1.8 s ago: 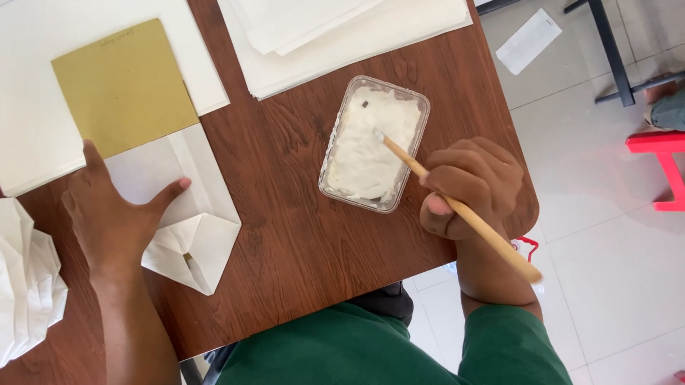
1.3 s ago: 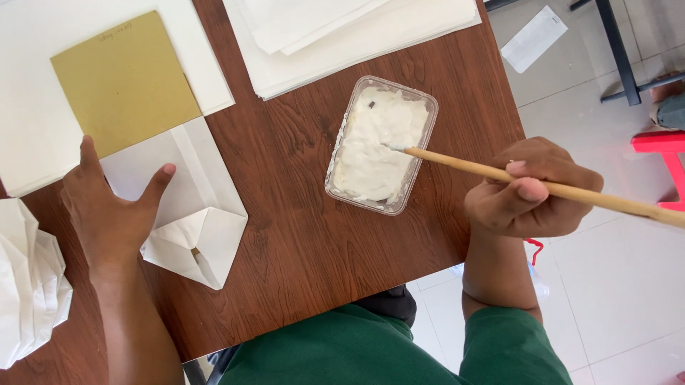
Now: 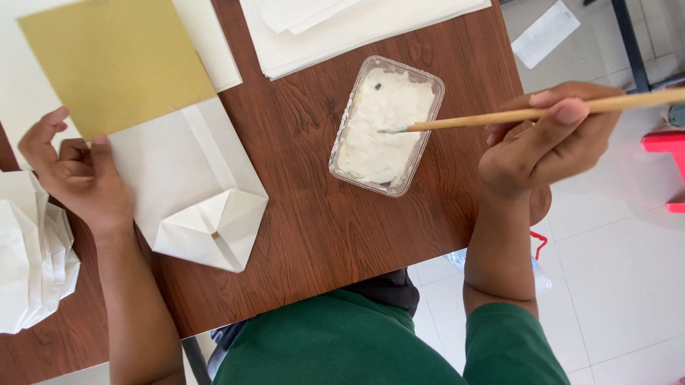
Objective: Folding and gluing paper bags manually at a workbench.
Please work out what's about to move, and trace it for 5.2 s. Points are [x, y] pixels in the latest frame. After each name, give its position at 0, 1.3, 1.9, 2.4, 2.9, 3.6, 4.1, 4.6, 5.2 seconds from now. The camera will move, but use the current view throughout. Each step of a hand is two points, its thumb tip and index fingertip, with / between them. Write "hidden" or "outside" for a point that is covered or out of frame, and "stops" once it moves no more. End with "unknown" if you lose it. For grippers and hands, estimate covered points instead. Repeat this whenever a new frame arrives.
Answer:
wooden glue brush: [541, 113] [163, 191] [223, 241] [229, 245] [238, 243] [229, 248] [243, 249] [237, 189] [269, 239]
white paper bag: [188, 180] [144, 159] stops
yellow cardboard template: [118, 62] [55, 114] stops
left hand: [95, 136]/[63, 121] [176, 215]/[136, 143] [176, 212]/[135, 138] [179, 203]/[140, 137] stops
right hand: [581, 110]/[544, 103] [136, 190]/[181, 182] [219, 258]/[235, 233] [213, 258]/[241, 237] [217, 262]/[256, 237] [210, 261]/[238, 237] [231, 269]/[261, 245] [221, 192]/[248, 182] [253, 255]/[281, 232]

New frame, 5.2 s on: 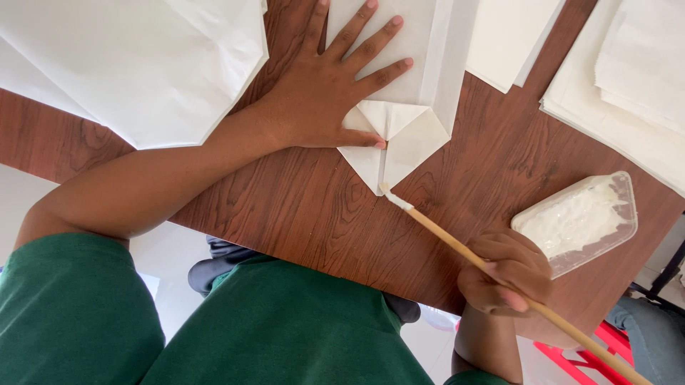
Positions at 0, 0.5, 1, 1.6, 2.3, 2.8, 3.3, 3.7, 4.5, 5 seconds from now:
wooden glue brush: [512, 287] [520, 288] [506, 284] [478, 254] [523, 288] [490, 268] [491, 258] [510, 268] [646, 255] [581, 228]
left hand: [384, 148]/[413, 59] [387, 121]/[412, 59] [386, 122]/[411, 60] [388, 123]/[413, 60] [388, 122]/[415, 61] [389, 122]/[416, 61] [388, 124]/[415, 61] [389, 125]/[416, 62] [400, 124]/[415, 68] [402, 127]/[424, 75]
right hand: [522, 307]/[496, 274] [529, 307]/[509, 275] [521, 308]/[506, 277] [481, 265]/[465, 238] [534, 308]/[510, 273] [498, 281]/[473, 252] [497, 271]/[473, 243] [511, 279]/[493, 253] outside [666, 255]/[629, 285]

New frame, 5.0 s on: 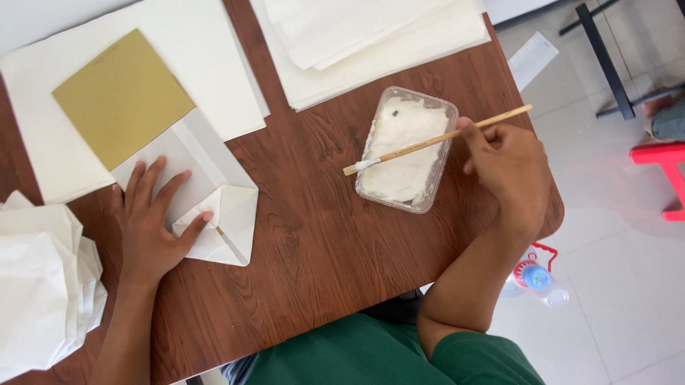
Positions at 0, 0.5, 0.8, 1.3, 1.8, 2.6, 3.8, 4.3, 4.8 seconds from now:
wooden glue brush: [439, 139] [421, 147] stops
white paper bag: [195, 184] [195, 184] [195, 184] [195, 184] [182, 190] [188, 187] stops
left hand: [207, 213]/[185, 177] [205, 227]/[179, 180] [190, 221]/[178, 187] [189, 221]/[179, 185] [189, 257]/[175, 246] [198, 253]/[186, 251] [192, 234]/[186, 237] [180, 235]/[173, 230] [186, 233]/[195, 229]
right hand: [462, 116]/[472, 158] [449, 150]/[434, 149] [231, 287]/[233, 282] [224, 280]/[235, 274] [202, 237]/[200, 240] [220, 231]/[216, 232] [215, 226]/[224, 224] [204, 224]/[216, 215] [213, 237]/[208, 217]

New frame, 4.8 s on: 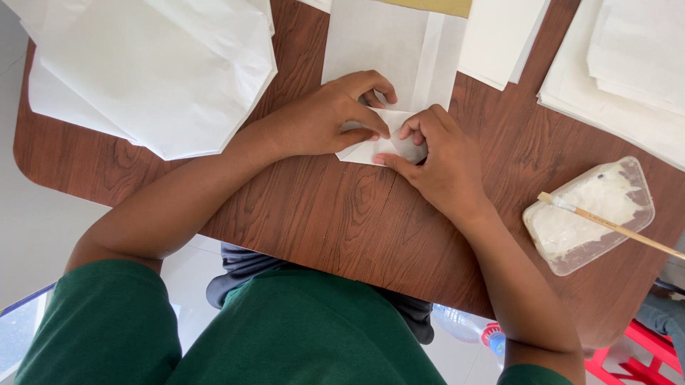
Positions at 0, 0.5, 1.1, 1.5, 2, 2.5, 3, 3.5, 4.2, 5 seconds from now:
white paper bag: [390, 86] [389, 85] [390, 84] [389, 85] [389, 85] [389, 85] [404, 81] [412, 84] [409, 90] [288, 208]
yellow cardboard template: [433, 5] [433, 5] [433, 5] [433, 5] [433, 5] [441, 13] [523, 21] [572, 32] [615, 14] hidden
left hand: [375, 134]/[391, 139] [364, 137]/[382, 142] [364, 162]/[388, 105] [374, 135]/[371, 130] [366, 159]/[365, 138] [371, 170]/[366, 150] [397, 165]/[375, 158] [407, 171]/[392, 170] outside outside/[163, 301]
right hand: [384, 154]/[404, 135] [365, 159]/[408, 136] [381, 135]/[397, 110] [394, 135]/[404, 140] [390, 162]/[402, 172] [443, 125]/[426, 151] [422, 175]/[389, 193] [429, 144]/[407, 187] [413, 166]/[416, 202] [368, 329]/[367, 325]

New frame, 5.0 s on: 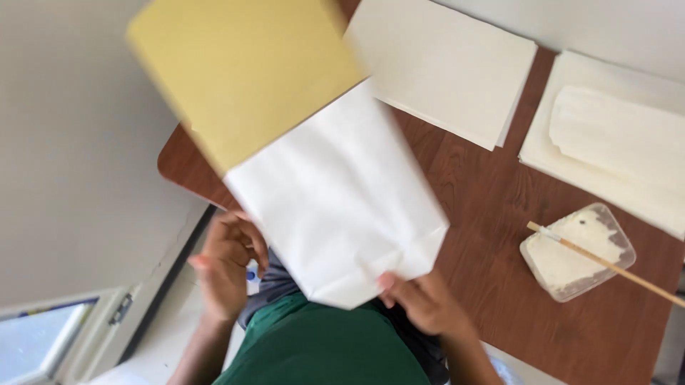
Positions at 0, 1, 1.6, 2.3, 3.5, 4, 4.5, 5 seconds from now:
white paper bag: [337, 198] [340, 141] [298, 112] stops
yellow cardboard template: [248, 73] [73, 218] [166, 207] outside outside outside outside outside
white paper sheet: [439, 66] [439, 66] [439, 66] [439, 66] [443, 58] [437, 58] [439, 57] [417, 180]
left hand: [194, 259]/[253, 228] outside/[17, 221] [109, 227]/[123, 193] [434, 137]/[443, 113] [437, 98]/[441, 96] [439, 100]/[436, 79] [463, 120]/[471, 114] [441, 237]/[444, 242]
right hand: [388, 276]/[386, 291] [362, 204]/[355, 223] [348, 206]/[347, 225] [646, 330]/[629, 300] [648, 296]/outside [631, 277]/[673, 288] [667, 311]/outside [668, 327]/outside

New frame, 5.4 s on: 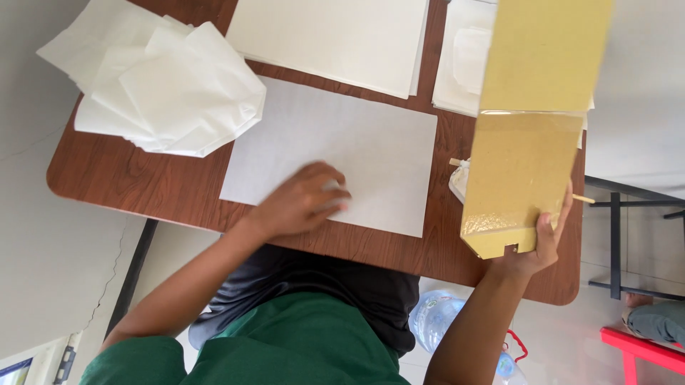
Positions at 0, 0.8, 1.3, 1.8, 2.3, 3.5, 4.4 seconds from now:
yellow cardboard template: [533, 115] [361, 120] [358, 112] stops
white paper sheet: [334, 153] [299, 171] stops
left hand: [343, 205]/[347, 195] [299, 191]/[299, 163] [289, 171]/[294, 151] [289, 169]/[290, 146] stops
right hand: [545, 216]/[566, 177] [386, 186]/[399, 163] [358, 212]/[364, 179] [363, 209]/[362, 185] stops

